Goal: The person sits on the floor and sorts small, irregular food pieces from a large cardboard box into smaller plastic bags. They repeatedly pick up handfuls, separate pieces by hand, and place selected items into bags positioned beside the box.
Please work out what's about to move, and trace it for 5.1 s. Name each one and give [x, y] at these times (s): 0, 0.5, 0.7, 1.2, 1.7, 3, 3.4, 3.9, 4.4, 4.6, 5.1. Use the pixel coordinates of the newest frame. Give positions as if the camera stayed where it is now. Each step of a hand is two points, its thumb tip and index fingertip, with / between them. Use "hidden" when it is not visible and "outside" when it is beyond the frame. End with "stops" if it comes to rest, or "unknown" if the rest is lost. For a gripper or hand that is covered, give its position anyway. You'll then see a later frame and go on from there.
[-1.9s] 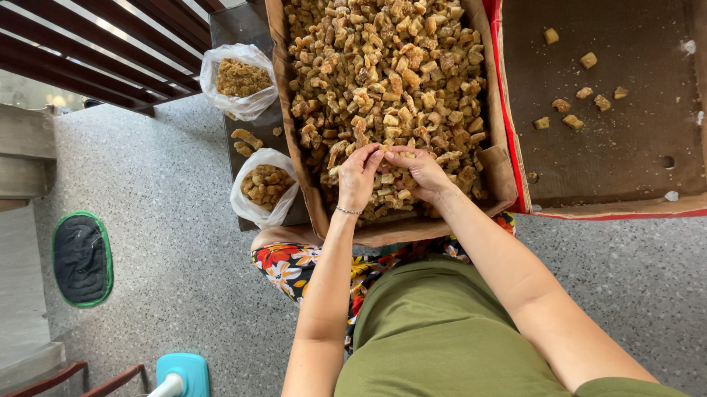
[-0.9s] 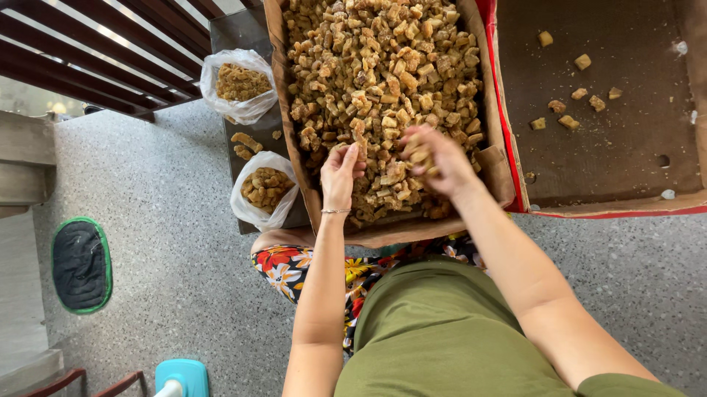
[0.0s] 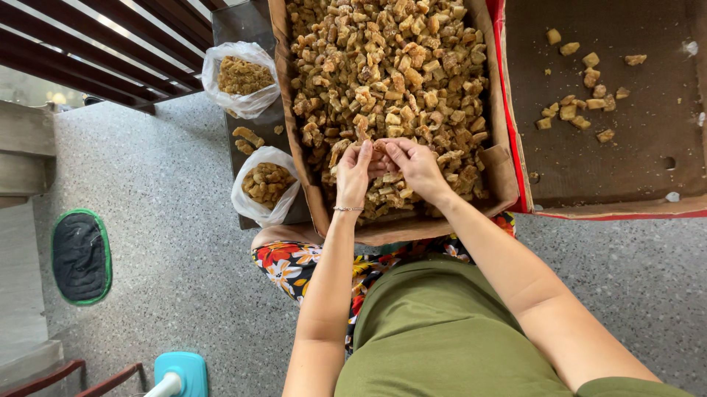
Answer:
small golden fried chunk: [379, 146] [387, 147] [387, 150] [391, 150] [385, 144] [383, 145] [379, 147] [378, 149] [382, 153] [390, 154] [533, 96]
left hand: [368, 145]/[373, 147] [387, 161]/[383, 146] [386, 161]/[382, 149] [389, 162]/[384, 148] [375, 150]/[378, 140] [379, 152]/[376, 142] [378, 156]/[376, 141] [375, 153]/[373, 142] [361, 156]/[368, 146] [368, 154]/[370, 140] [315, 158]/[310, 147]
right hand: [386, 147]/[377, 143] [396, 141]/[393, 158] [392, 139]/[396, 161] [395, 138]/[398, 153] [396, 139]/[384, 144] [390, 151]/[388, 147] [385, 151]/[380, 146] [386, 149]/[382, 150] [393, 148]/[380, 151] [398, 145]/[384, 150] [535, 68]/[537, 59]

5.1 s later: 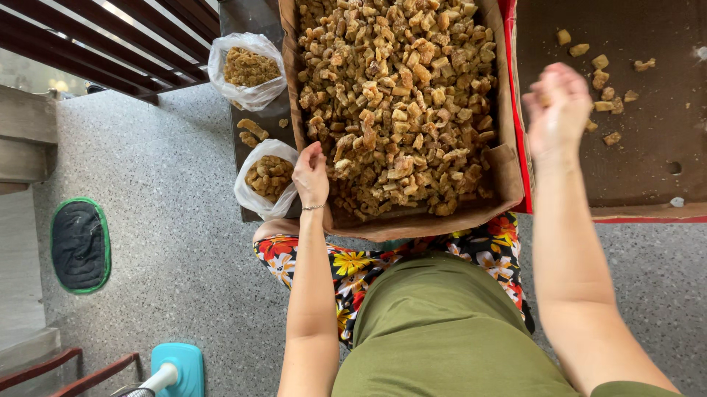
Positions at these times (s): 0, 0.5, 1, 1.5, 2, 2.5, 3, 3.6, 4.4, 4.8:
clump of golden fried pieces: [346, 143] [345, 135] [392, 132] [391, 144] [393, 144] [395, 145] [397, 159] [393, 151] [392, 142] [402, 146]
left hand: [322, 154]/[318, 142] [341, 144]/[336, 133] [387, 145]/[386, 135] [392, 142]/[390, 137] [368, 139]/[382, 132] [398, 145]/[394, 139] [392, 139]/[404, 137] [399, 164]/[385, 117] [363, 140]/[379, 137] [372, 139]/[380, 136]
right hand: [549, 71]/[551, 62] [455, 126]/[455, 112] [403, 141]/[395, 137] [408, 152]/[403, 157] [415, 148]/[406, 150] [406, 149]/[399, 153] [423, 128]/[409, 143] [399, 146]/[391, 141] [414, 138]/[403, 132] [412, 139]/[409, 138]

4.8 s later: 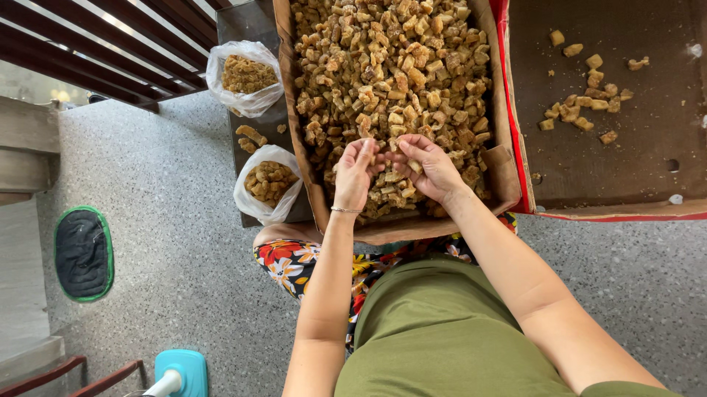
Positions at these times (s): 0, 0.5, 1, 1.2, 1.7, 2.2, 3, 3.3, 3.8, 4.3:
clump of golden fried pieces: [395, 150] [394, 151] [402, 164] [394, 160] [384, 153] [387, 154] [568, 82] stops
fried clump with pale tip: hidden hidden hidden [339, 168] [339, 168] [339, 168] [342, 168] [371, 143] [411, 147] [420, 147]
left hand: [366, 143]/[374, 139] [377, 148]/[390, 143] [375, 155]/[381, 132] [366, 146]/[374, 137] [368, 144]/[381, 144] [383, 153]/[383, 148] [346, 174]/[333, 161] [373, 157]/[364, 137] [404, 168]/[405, 140] [404, 170]/[401, 152]
right hand: [406, 142]/[403, 141] [411, 141]/[403, 137] [419, 133]/[402, 141] [408, 143]/[399, 142] [396, 149]/[393, 146] [398, 151]/[390, 147] [553, 92]/[577, 76] [431, 124]/[421, 123] [434, 125]/[402, 129] [436, 119]/[425, 131]

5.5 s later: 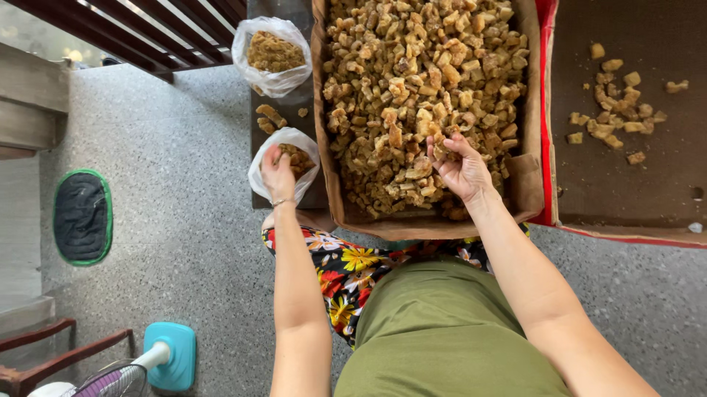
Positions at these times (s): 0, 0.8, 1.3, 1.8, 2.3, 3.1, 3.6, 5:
fried clump with pale tip: [445, 148] [425, 143] [427, 149] [434, 151] [427, 149] [411, 163] [436, 156] [440, 160]
left hand: [288, 150]/[278, 139] [401, 140]/[405, 125] [412, 139]/[416, 139] [413, 145]/[415, 143] [407, 142]/[416, 138] [391, 139]/[405, 138] [417, 147]/[420, 137] [434, 148]/[438, 131]
right hand: [447, 141]/[456, 138] [437, 139]/[428, 136] [438, 144]/[435, 143] [432, 151]/[434, 139] [438, 148]/[433, 145] [412, 164]/[403, 152] [469, 122]/[427, 126] [453, 133]/[428, 140]

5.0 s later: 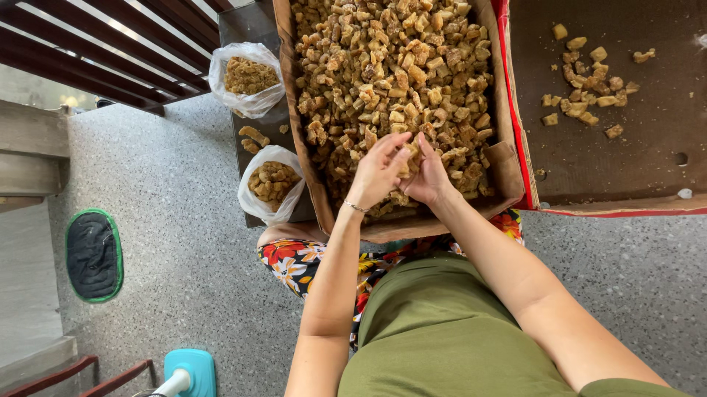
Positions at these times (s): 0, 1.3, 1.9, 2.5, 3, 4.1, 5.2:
long golden fried strip: [369, 133] [384, 149] [401, 156] [410, 157] [459, 124] [275, 145] [250, 140]
fried clump with pale tip: [411, 161] [581, 87] stops
left hand: [404, 150]/[407, 133] [379, 159]/[386, 158] [381, 158]/[379, 145] [360, 159]/[358, 144] [367, 148]/[353, 131] [272, 148]/[266, 144] [369, 154]/[369, 136]
right hand: [424, 132]/[400, 142] [400, 146]/[394, 138] [409, 151]/[404, 150] [424, 152]/[417, 149] [477, 124]/[475, 118] [418, 194]/[419, 174] [403, 147]/[395, 142]

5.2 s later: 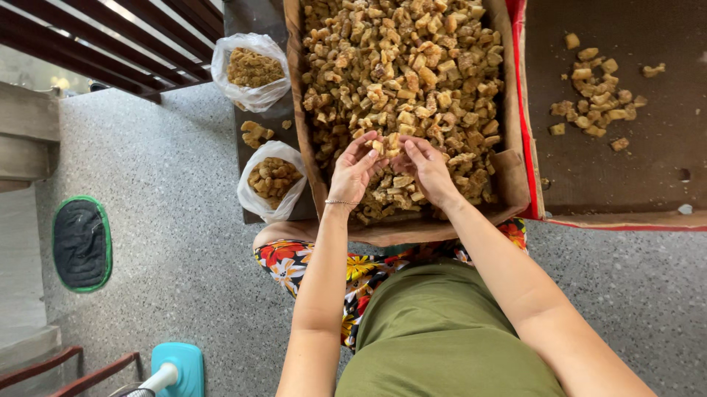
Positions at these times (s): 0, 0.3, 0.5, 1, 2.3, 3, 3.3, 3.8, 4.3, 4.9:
clump of golden fried cubes: [387, 146] [395, 150] [394, 152] [391, 156] [396, 163] [392, 158] [402, 166] [397, 163] [396, 160] [399, 165]
left hand: [373, 152]/[374, 133] [389, 159]/[386, 138] [394, 159]/[389, 144] [394, 165]/[389, 147] [404, 164]/[401, 161] [395, 163]/[394, 142] [402, 170]/[403, 152] [403, 168]/[395, 157] [402, 164]/[398, 159] [405, 168]/[403, 154]
right hand: [408, 146]/[399, 141] [408, 149]/[401, 142] [407, 153]/[400, 142] [405, 145]/[398, 149] [413, 152]/[408, 153] [411, 147]/[402, 149] [412, 144]/[406, 154] [411, 146]/[403, 151] stops

